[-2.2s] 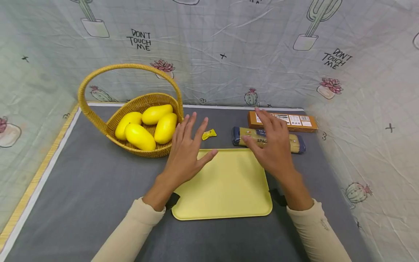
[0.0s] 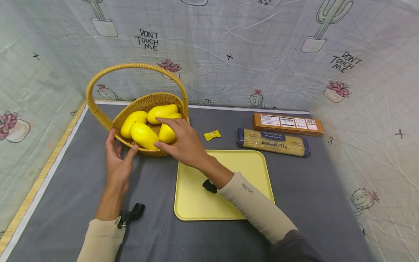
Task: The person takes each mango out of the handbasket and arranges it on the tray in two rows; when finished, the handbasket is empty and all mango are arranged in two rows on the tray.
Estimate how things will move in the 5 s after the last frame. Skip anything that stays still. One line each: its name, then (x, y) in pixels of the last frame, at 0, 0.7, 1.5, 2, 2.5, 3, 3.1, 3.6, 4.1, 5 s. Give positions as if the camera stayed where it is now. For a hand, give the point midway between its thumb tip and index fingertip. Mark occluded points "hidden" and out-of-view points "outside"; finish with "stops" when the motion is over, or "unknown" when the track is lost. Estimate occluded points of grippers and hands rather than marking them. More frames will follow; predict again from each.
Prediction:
yellow mango: (145, 136) (145, 136) (142, 133) (142, 124) (154, 124) (177, 135) (182, 138) (198, 153) (196, 156) (195, 158)
right hand: (154, 132) (140, 131) (136, 131) (136, 123) (149, 123) (173, 135) (178, 139) (193, 155) (191, 157) (186, 151)

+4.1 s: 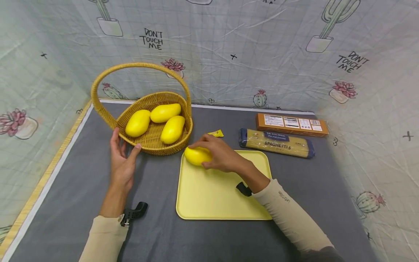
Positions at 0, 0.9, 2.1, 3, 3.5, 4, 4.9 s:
yellow mango: (172, 130) (172, 130) (170, 132) (167, 133) (164, 133) (162, 127) (196, 135)
right hand: (194, 157) (189, 150) (167, 129) (163, 133) (160, 133) (158, 128) (193, 135)

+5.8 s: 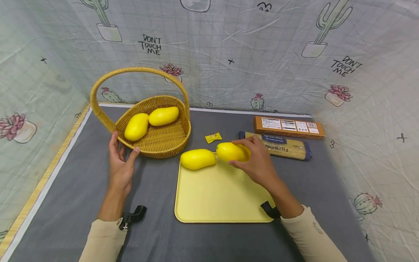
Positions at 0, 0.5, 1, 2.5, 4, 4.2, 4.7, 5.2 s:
yellow mango: (233, 153) (238, 160) (237, 161) (241, 160) stops
yellow mango: (164, 116) (164, 116) (164, 116) (164, 116) (159, 117) (159, 119) (159, 127) (154, 128)
right hand: (229, 153) (235, 161) (232, 161) (168, 125) (154, 116) (155, 119) (155, 126) (149, 127)

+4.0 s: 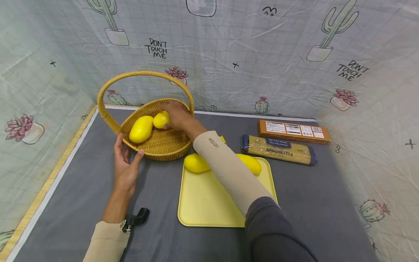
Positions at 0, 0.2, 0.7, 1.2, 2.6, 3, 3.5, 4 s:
yellow mango: (164, 119) (163, 122) (163, 129) (158, 130) (193, 174) (197, 187) (195, 191) (196, 187)
right hand: (159, 119) (160, 121) (160, 129) (154, 130) (189, 176) (192, 191) (190, 194) (187, 173)

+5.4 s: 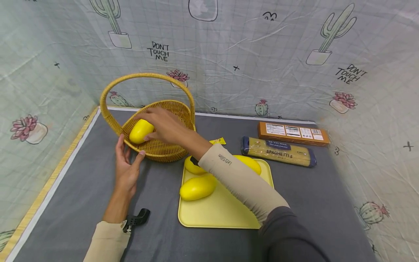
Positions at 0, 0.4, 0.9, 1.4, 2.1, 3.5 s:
yellow mango: (142, 131) (140, 131) (141, 137) (146, 140) (152, 136) (220, 172)
right hand: (137, 129) (135, 129) (136, 135) (142, 141) (148, 136) (215, 172)

